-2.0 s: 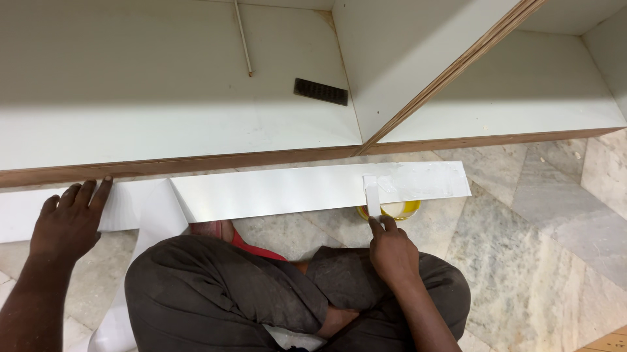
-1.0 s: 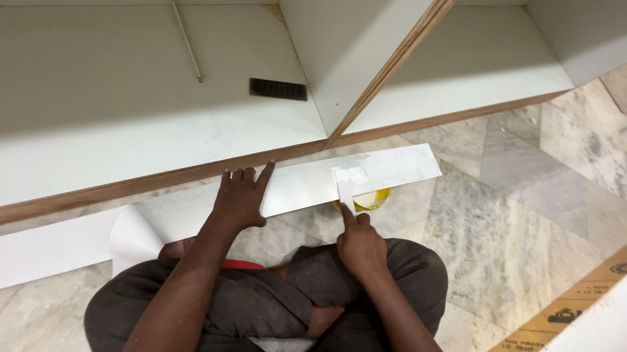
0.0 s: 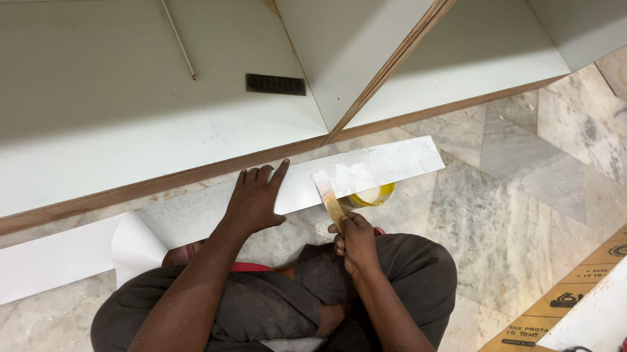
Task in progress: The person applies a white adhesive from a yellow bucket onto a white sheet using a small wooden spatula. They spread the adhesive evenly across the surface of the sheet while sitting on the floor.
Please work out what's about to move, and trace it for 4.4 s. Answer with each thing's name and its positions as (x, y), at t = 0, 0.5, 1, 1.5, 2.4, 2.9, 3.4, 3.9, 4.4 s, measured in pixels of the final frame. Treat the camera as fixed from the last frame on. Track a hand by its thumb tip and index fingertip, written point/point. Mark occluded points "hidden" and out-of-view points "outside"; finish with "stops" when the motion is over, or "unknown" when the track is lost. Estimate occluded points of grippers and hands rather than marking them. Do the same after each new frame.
long white laminate strip: (292, 188) (295, 179) (294, 179) (294, 177) (295, 174) (289, 180) (290, 176) (301, 191) (308, 189)
small wooden spatula: (329, 199) (399, 221) (372, 196) (376, 201) (385, 185) (317, 196) (307, 204) (394, 200) (401, 196)
left hand: (281, 224)/(283, 162) (285, 218)/(280, 154) (286, 218)/(278, 152) (288, 213)/(275, 150) (290, 213)/(277, 148) (292, 214)/(281, 148) (293, 217)/(279, 149) (289, 231)/(290, 164) (292, 224)/(301, 163)
right hand: (342, 217)/(335, 213) (419, 231)/(409, 232) (386, 200)/(382, 198) (389, 198)/(388, 198) (401, 204)/(396, 191) (336, 229)/(328, 211) (327, 212)/(319, 214) (406, 212)/(398, 205) (402, 211)/(400, 201)

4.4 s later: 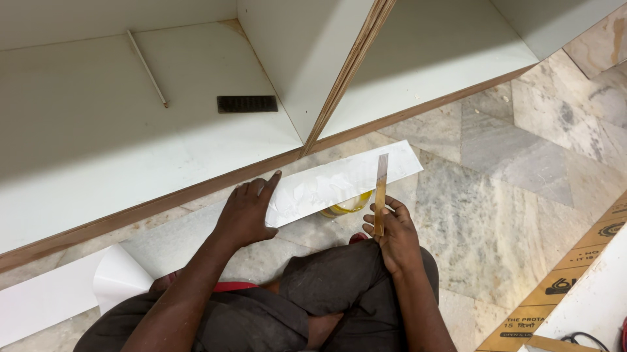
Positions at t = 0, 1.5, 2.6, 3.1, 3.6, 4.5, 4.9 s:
long white laminate strip: (286, 198) (285, 184) (284, 183) (277, 187) (281, 184) stops
small wooden spatula: (380, 194) (348, 153) hidden (312, 192) (327, 203) (372, 157) (350, 171)
left hand: (275, 235)/(276, 172) (277, 226)/(260, 171) (274, 224)/(255, 169) (275, 223)/(256, 169) (275, 220)/(254, 168) (277, 220)/(253, 164) (275, 220)/(250, 164)
right hand: (383, 209)/(381, 199) (359, 185)/(357, 169) (386, 201)/(383, 186) (334, 221)/(328, 203) (355, 233)/(348, 214) (373, 189)/(374, 172) (389, 201)/(388, 185)

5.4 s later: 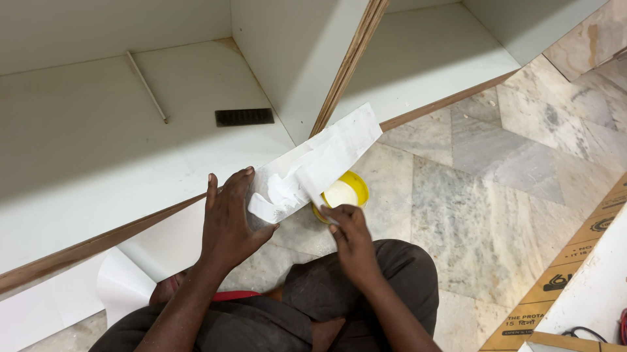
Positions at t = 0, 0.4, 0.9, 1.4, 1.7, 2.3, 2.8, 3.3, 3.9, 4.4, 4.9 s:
long white laminate strip: (274, 191) (275, 190) (275, 189) (277, 188) (277, 188) (277, 191) (284, 200) (277, 213) (261, 211) stops
small wooden spatula: (315, 197) (339, 176) (353, 180) (344, 195) (341, 216) (319, 205) (323, 209) (324, 212) (310, 207) (322, 192) (335, 191)
left hand: (274, 226)/(249, 173) (275, 227)/(247, 171) (274, 226)/(248, 171) (275, 225)/(245, 170) (276, 224)/(247, 170) (278, 228)/(257, 169) (284, 235)/(268, 175) (277, 255)/(265, 188) (252, 252)/(242, 183) (252, 250)/(243, 179) (254, 249)/(242, 178)
right hand: (330, 228)/(322, 209) (344, 211)/(343, 191) (362, 211)/(361, 194) (340, 225)/(345, 204) (343, 244)/(345, 225) (331, 238)/(328, 218) (333, 240)/(328, 226) (333, 237)/(327, 226) (316, 236)/(316, 221) (333, 223)/(331, 209) (344, 216)/(343, 202)

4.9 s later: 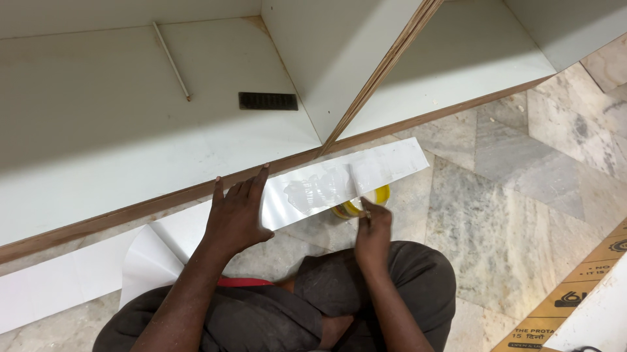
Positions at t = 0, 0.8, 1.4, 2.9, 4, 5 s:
small wooden spatula: (356, 187) (366, 177) (332, 187) (348, 185) (367, 169) (391, 163)
right hand: (363, 213)/(362, 199) (371, 204)/(371, 192) (342, 216)/(339, 199) (352, 214)/(351, 200) (373, 190)/(372, 178) (398, 185)/(396, 172)

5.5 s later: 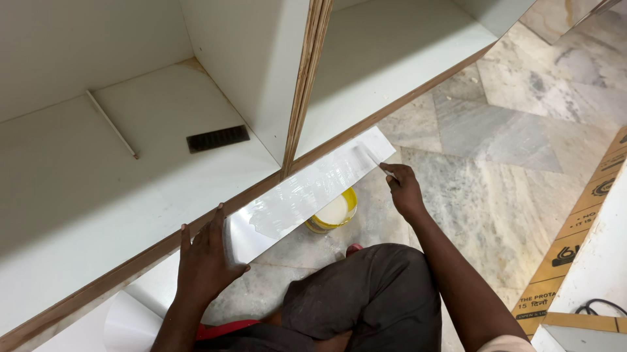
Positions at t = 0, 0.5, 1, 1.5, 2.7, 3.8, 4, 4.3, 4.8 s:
small wooden spatula: (375, 159) (338, 196) (293, 237) (394, 205) (337, 216) (363, 215) (371, 212) (366, 211) (373, 198)
left hand: (249, 271)/(219, 203) (251, 272)/(221, 207) (252, 272)/(221, 204) (256, 270)/(224, 203) (235, 295)/(216, 224) (240, 279)/(213, 212) stops
right hand: (388, 177)/(383, 165) (354, 218)/(348, 205) (305, 272)/(301, 247) (390, 242)/(387, 228) (357, 225)/(354, 220) (382, 210)/(379, 211) (396, 210)/(389, 215) (392, 217)/(386, 216) (391, 216)/(388, 204)

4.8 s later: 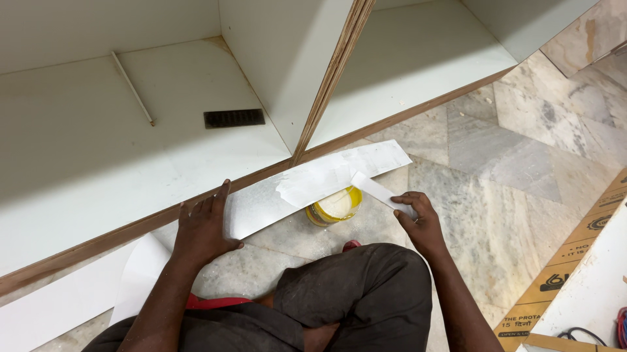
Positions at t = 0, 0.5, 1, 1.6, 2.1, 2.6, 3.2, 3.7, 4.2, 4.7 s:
long white laminate strip: (256, 206) (256, 205) (246, 211) (240, 215) (239, 213) (226, 216) stops
small wooden spatula: (380, 193) (370, 184) (284, 217) (275, 231) (307, 219) (298, 195) (279, 190) (269, 192) (299, 210) (314, 201)
left hand: (244, 250)/(225, 183) (244, 250)/(225, 182) (248, 247)/(228, 179) (250, 251)/(227, 180) (231, 255)/(224, 185) (209, 267)/(206, 191) (211, 262)/(205, 188) stops
right hand: (395, 213)/(393, 201) (391, 188)/(377, 186) (293, 249)/(289, 227) (294, 239)/(284, 234) (325, 241)/(319, 229) (301, 226)/(304, 208) (292, 217)/(290, 200) (286, 216)/(281, 200) (294, 240)/(301, 218) (301, 223)/(314, 204)

